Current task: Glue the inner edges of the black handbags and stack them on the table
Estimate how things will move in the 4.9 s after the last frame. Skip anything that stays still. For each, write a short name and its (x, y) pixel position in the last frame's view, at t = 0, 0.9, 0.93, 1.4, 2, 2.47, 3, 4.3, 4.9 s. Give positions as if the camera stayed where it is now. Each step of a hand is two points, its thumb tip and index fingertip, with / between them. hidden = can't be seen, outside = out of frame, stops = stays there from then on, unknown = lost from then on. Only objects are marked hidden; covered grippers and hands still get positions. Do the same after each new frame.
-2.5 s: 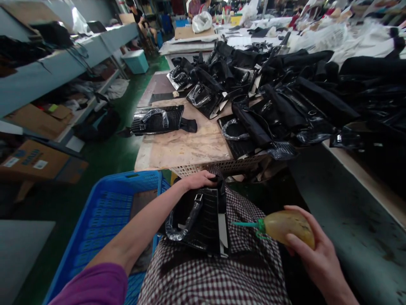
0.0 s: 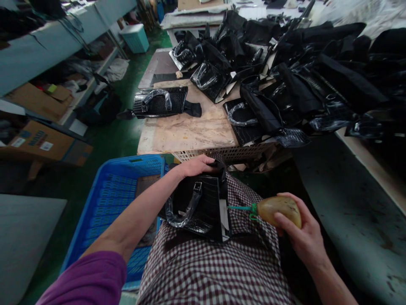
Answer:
glue bottle with green nozzle: hidden (275, 218) (275, 218) (291, 218) (287, 207) (272, 192) (271, 192) (270, 201) (270, 200)
black handbag: (197, 203) (197, 204) (197, 204) (191, 204) (193, 184) (192, 192) (192, 199) stops
left hand: (218, 173)/(220, 175) (218, 173)/(220, 175) (218, 173)/(220, 175) (209, 168)/(210, 171) (199, 168)/(207, 170) (197, 178)/(205, 181) (196, 188)/(205, 187) (196, 191)/(207, 190) (198, 193)/(207, 193)

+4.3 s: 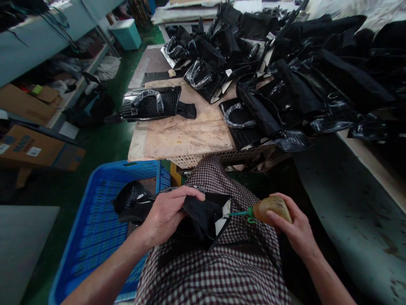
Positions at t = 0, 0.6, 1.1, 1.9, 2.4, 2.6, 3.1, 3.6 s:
glue bottle with green nozzle: (271, 210) (271, 208) (275, 218) (273, 240) (277, 245) (276, 244) (276, 232) (271, 226)
black handbag: (187, 219) (186, 219) (183, 223) (184, 227) (181, 224) stops
left hand: (191, 204)/(202, 204) (193, 207)/(203, 208) (186, 223)/(200, 221) (189, 226)/(203, 226) (188, 220)/(201, 219) stops
right hand: (268, 211)/(272, 198) (268, 210)/(277, 197) (272, 216)/(276, 206) (270, 237)/(270, 224) (274, 241)/(275, 226) (273, 241)/(274, 225) (271, 231)/(278, 218) (268, 227)/(276, 213)

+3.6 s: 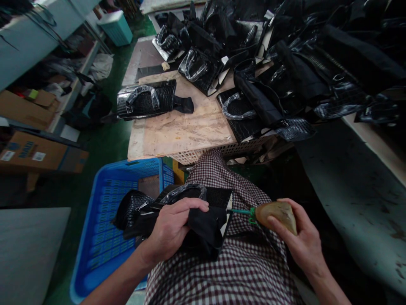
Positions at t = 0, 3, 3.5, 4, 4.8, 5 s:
glue bottle with green nozzle: (275, 217) hidden hidden (315, 185) (305, 214) (297, 211)

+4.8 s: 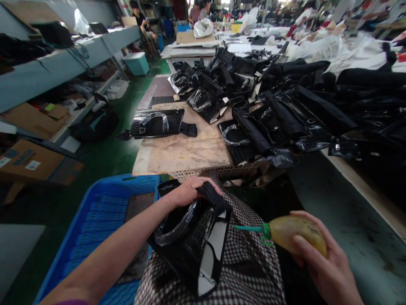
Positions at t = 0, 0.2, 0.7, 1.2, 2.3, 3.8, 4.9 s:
glue bottle with green nozzle: (294, 235) (287, 231) (286, 226) (284, 235) (289, 263) (285, 226) (299, 247)
left hand: (214, 196)/(220, 196) (215, 196)/(221, 197) (217, 200)/(223, 201) (220, 202)/(224, 202) (220, 200)/(225, 200) (211, 198)/(220, 202) (204, 197)/(215, 197)
right hand: (294, 234)/(294, 216) (284, 232)/(287, 213) (281, 226)/(287, 209) (280, 236)/(284, 216) (283, 261)/(285, 236) (281, 226)/(286, 209) (298, 242)/(292, 223)

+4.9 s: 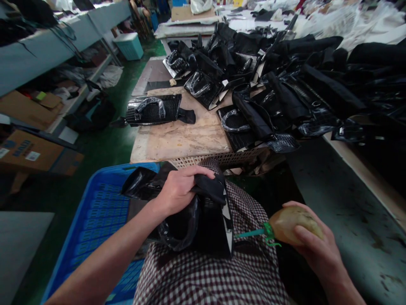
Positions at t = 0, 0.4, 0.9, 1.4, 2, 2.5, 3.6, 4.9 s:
glue bottle with green nozzle: (294, 227) (289, 216) (261, 217) (244, 212) (244, 215) (246, 215) (247, 220) (240, 222)
black handbag: (192, 215) (180, 202) (161, 219) (154, 234) (153, 236) (154, 237) (150, 245) (146, 250)
left hand: (201, 181)/(212, 180) (185, 197)/(202, 188) (168, 230)/(181, 219) (163, 251)/(176, 243) (164, 253)/(179, 245) (165, 254)/(178, 247) (164, 263)/(178, 256) (160, 272)/(172, 260)
right hand: (294, 222)/(288, 205) (291, 214)/(289, 203) (260, 216)/(262, 203) (242, 216)/(247, 200) (242, 219)/(245, 202) (244, 220)/(248, 203) (245, 220)/(248, 207) (236, 216)/(238, 214)

